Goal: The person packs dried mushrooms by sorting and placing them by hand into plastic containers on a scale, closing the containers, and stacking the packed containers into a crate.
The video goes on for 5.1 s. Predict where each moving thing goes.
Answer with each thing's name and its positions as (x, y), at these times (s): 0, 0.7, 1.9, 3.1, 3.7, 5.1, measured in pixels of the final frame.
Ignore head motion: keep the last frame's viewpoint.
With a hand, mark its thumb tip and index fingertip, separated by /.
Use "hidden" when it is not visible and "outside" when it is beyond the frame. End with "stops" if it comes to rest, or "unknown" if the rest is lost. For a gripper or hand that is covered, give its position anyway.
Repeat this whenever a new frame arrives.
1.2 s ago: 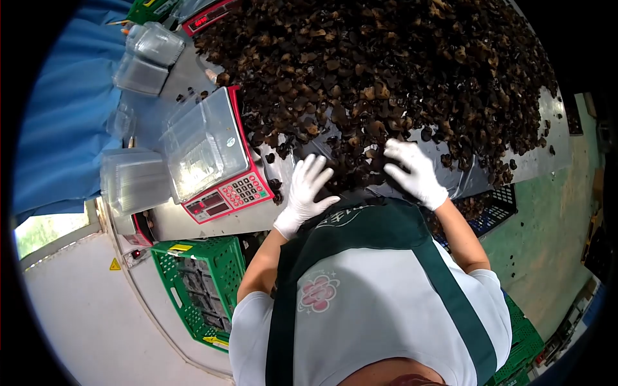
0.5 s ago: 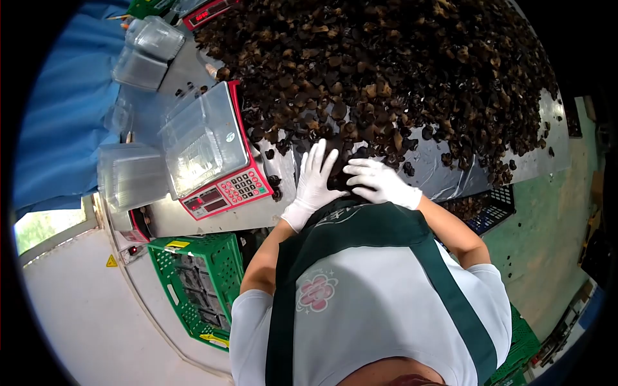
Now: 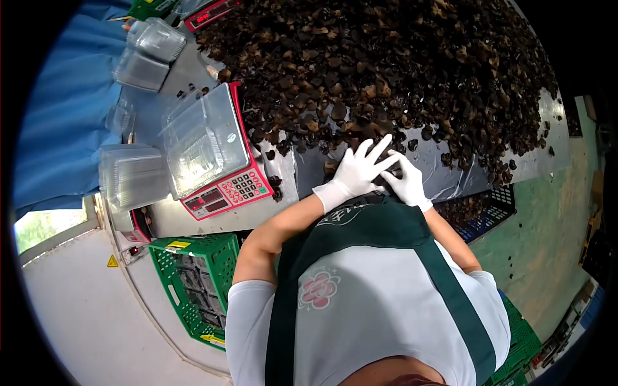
large handful of dried mushrooms: (384, 171) (360, 156) (199, 154) (193, 158) stops
small handful of dried mushrooms: hidden hidden (336, 179) (308, 171) hidden (220, 150)
left hand: (379, 187)/(395, 154) (358, 164)/(354, 145) (196, 150)/(182, 139) (303, 169)/(309, 149) (374, 140)/(372, 118) (225, 145)/(213, 141)
right hand: (382, 173)/(390, 151) (405, 155)/(406, 139) (346, 130)/(353, 122) (352, 136)/(350, 131) (479, 164)/(485, 154) (370, 132)/(371, 115)

